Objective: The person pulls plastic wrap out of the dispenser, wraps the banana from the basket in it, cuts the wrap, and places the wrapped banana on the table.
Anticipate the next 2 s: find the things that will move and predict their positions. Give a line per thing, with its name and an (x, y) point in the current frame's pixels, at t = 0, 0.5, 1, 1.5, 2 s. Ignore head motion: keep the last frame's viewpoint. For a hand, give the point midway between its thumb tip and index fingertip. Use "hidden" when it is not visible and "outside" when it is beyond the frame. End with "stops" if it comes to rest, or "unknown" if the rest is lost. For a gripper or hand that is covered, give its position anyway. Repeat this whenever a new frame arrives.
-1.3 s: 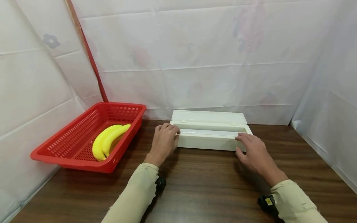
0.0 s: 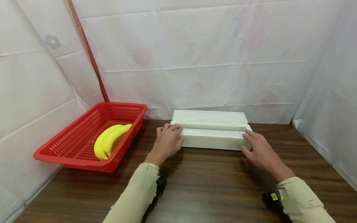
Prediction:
right hand: (240, 141) (240, 133) (240, 132) (240, 134) (241, 130)

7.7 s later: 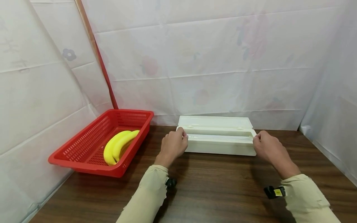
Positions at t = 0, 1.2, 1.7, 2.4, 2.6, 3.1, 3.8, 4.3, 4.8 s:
clear plastic wrap: (219, 138) (219, 136) (218, 133) (218, 132) stops
left hand: (180, 137) (182, 133) (184, 131) (183, 130) (183, 130) (182, 129) stops
right hand: (254, 140) (250, 133) (248, 132) (246, 131) (246, 131) (247, 130) (248, 130) (248, 128) (249, 127)

